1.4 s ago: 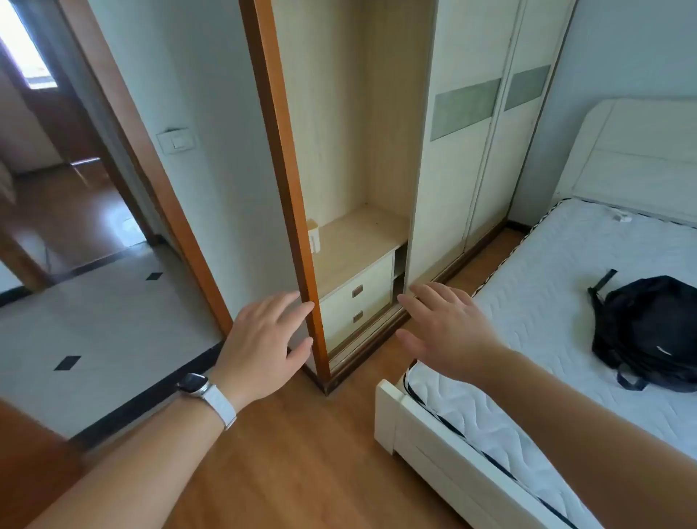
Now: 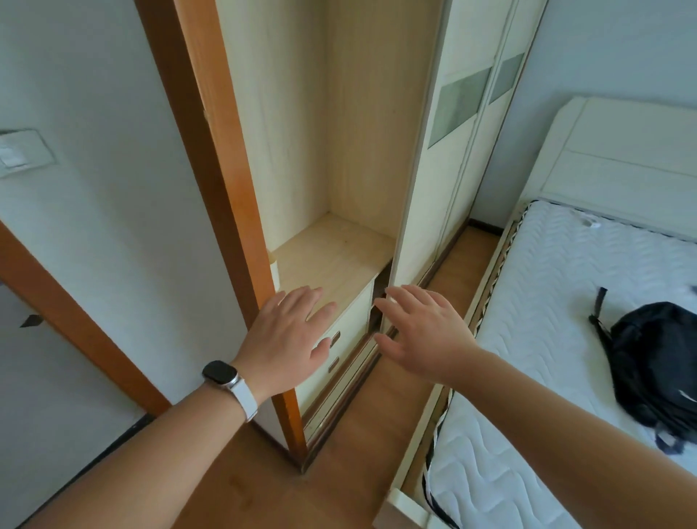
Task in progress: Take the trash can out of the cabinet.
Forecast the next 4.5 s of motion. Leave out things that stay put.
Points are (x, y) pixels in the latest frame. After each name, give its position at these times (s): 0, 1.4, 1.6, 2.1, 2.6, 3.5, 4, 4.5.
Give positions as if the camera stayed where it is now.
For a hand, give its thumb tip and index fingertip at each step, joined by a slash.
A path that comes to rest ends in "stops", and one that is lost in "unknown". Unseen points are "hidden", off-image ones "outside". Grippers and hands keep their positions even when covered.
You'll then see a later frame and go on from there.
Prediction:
small cream trash can: (273, 273) (273, 273) (273, 273) (273, 273) (273, 273) (257, 266) (265, 240) (277, 221)
left hand: (327, 338)/(331, 307) (336, 219)/(328, 208) (322, 219)/(315, 208) (289, 231)/(279, 226) (260, 257)/(244, 257) (263, 265)/(243, 266) (271, 237)/(249, 237) (295, 213)/(265, 218)
right hand: (376, 336)/(379, 302) (371, 205)/(367, 201) (358, 201)/(353, 198) (323, 210)/(316, 203) (294, 242)/(288, 237) (266, 252)/(260, 246) (277, 223)/(268, 217) (292, 205)/(278, 193)

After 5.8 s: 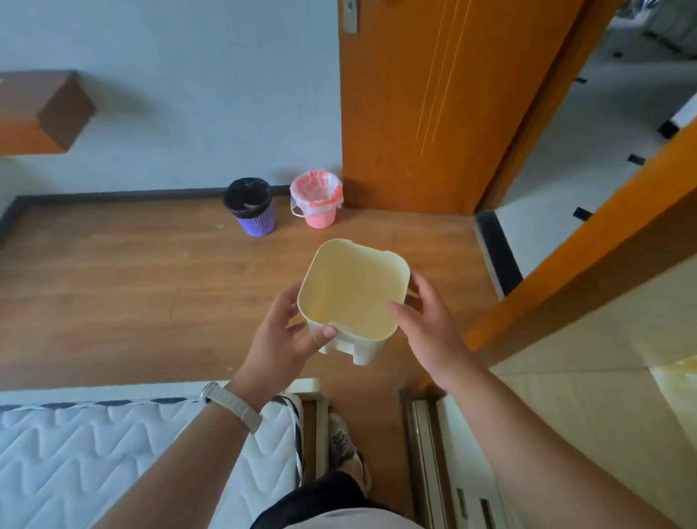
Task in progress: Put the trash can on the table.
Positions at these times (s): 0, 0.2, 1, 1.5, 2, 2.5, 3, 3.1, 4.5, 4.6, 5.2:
small cream trash can: (353, 297) (321, 256) (183, 184) (207, 116) (173, 84) (50, 87) outside outside outside outside outside
left hand: (338, 323)/(313, 283) (304, 276)/(286, 249) (171, 194)/(149, 188) (205, 112)/(179, 117) (173, 80)/(146, 86) (41, 84)/(17, 92) outside outside outside outside outside
right hand: (386, 301)/(394, 268) (348, 257)/(354, 229) (208, 175)/(202, 158) (225, 107)/(219, 98) (191, 74)/(181, 63) (57, 65)/(61, 64) outside outside outside outside outside

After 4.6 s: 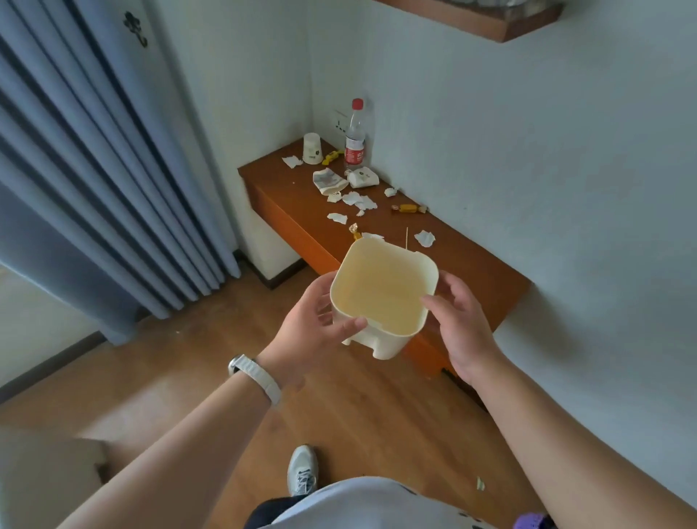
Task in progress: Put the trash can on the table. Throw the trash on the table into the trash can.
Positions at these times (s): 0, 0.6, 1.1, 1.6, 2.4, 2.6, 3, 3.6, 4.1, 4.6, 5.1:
small cream trash can: (383, 293) (417, 264) (465, 241) (488, 245) (489, 251) stops
orange wrapped candy: (355, 232) (355, 232) (355, 232) (355, 232) (355, 232) (355, 232) (355, 232) (355, 232) (364, 243) (414, 229) (478, 248)
small crumpled paper wad: (394, 273) (394, 273) (394, 273) (394, 273) (394, 273) (394, 273) (394, 273) hidden hidden (431, 246) (500, 260)
left hand: (367, 317)/(346, 275) (395, 270)/(387, 238) (454, 241)/(444, 215) (477, 249)/(475, 222) (455, 240)/(460, 223) (429, 227)/(440, 216) (369, 230)/(379, 224) (355, 238)/(365, 237) (358, 234)/(365, 235) (408, 217)/(415, 214) (477, 227)/(481, 229)
right hand: (421, 293)/(425, 269) (448, 267)/(458, 248) (495, 247)/(505, 230) (516, 251)/(524, 239) (516, 243)/(534, 237) (481, 221)/(493, 213) (406, 235)/(413, 230) (381, 268)/(384, 263) (385, 272)/(385, 273) (430, 235)/(431, 238) (499, 249)/(502, 253)

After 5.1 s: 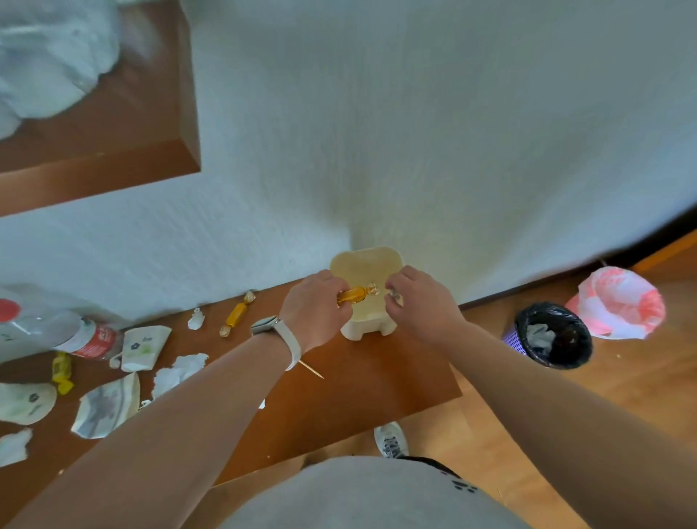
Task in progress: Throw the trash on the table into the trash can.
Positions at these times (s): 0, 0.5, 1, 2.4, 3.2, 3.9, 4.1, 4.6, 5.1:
orange wrapped candy: (354, 294) (359, 304) (364, 312) stops
thin wooden stick: (311, 370) (311, 370) (311, 370) (281, 375) (418, 257) hidden hidden hidden hidden
white paper scrap: (251, 396) (251, 396) (251, 396) (238, 416) (347, 292) hidden hidden hidden hidden
left hand: (349, 297)/(350, 290) (336, 311)/(337, 295) (244, 383)/(242, 360) (233, 413)/(234, 410) (339, 286)/(343, 281) (357, 295)/(354, 283) (327, 315)/(318, 296) (218, 399)/(203, 372) (189, 444)/(188, 417)
right hand: (388, 294)/(390, 289) (361, 300)/(364, 297) (287, 358)/(286, 343) (299, 387)/(299, 385) (401, 281)/(404, 276) (402, 271)/(402, 266) (365, 280)/(364, 270) (264, 348)/(257, 327) (275, 347)/(268, 325)

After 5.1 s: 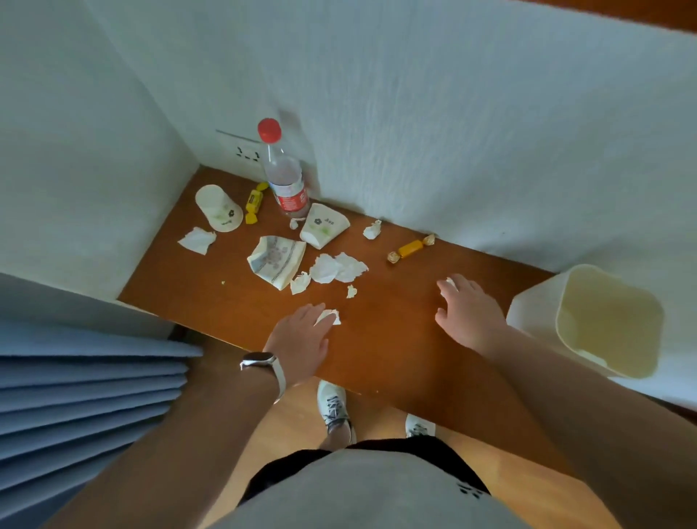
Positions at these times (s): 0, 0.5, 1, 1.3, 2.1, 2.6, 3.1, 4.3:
oblong white paper scrap: (329, 317) (335, 325) (398, 301) (510, 283) hidden hidden hidden hidden
squarish white paper scrap: (450, 284) (453, 294) (456, 307) hidden hidden hidden hidden hidden
ragged white tissue piece: (350, 267) (350, 267) (350, 267) (350, 267) (350, 267) (350, 267) (350, 267) (331, 271)
left hand: (328, 336)/(334, 312) (323, 331)/(330, 327) (390, 301)/(397, 296) (497, 275)/(506, 273) (605, 294)/(605, 280) (520, 300)/(510, 267) (360, 302)/(356, 272) (299, 299)/(308, 287)
right hand: (436, 306)/(438, 280) (445, 315)/(437, 309) (457, 305)/(450, 304) (567, 287)/(560, 286) (641, 311)/(633, 308) (564, 299)/(552, 265) (430, 303)/(426, 271) (349, 277)/(347, 274)

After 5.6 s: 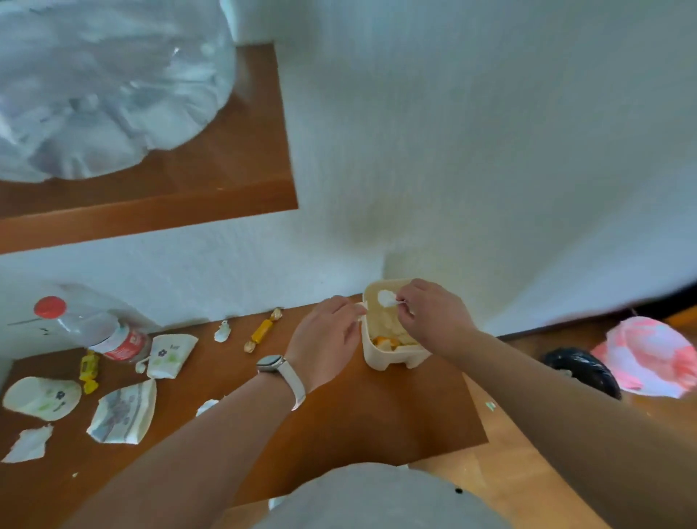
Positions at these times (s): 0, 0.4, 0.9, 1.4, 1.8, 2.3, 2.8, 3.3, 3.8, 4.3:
orange wrapped candy: (262, 330) (262, 330) (262, 330) (262, 330) (262, 330) (265, 346) (267, 356) (322, 311) (414, 307) (422, 342)
ragged white tissue piece: (388, 298) (417, 298) hidden hidden hidden hidden hidden hidden hidden hidden
rounded white tissue piece: (207, 407) (207, 407) (207, 407) (207, 407) (207, 407) (204, 427) (211, 421) (285, 348) (394, 312) hidden
left hand: (353, 322)/(362, 310) (389, 313)/(393, 304) (324, 345)/(316, 320) (222, 410)/(208, 378) (210, 429)/(205, 403) (206, 435)/(215, 426) (210, 422)/(220, 416) (281, 352)/(286, 346) (380, 313)/(385, 309) (370, 324)/(369, 316)
right hand: (402, 302)/(398, 299) (422, 302)/(422, 295) (350, 315)/(344, 296) (275, 362)/(268, 338) (262, 356)/(253, 336) (271, 354)/(261, 342) (275, 363)/(269, 354) (334, 321)/(328, 307) (425, 315)/(424, 308) (405, 311)/(409, 306)

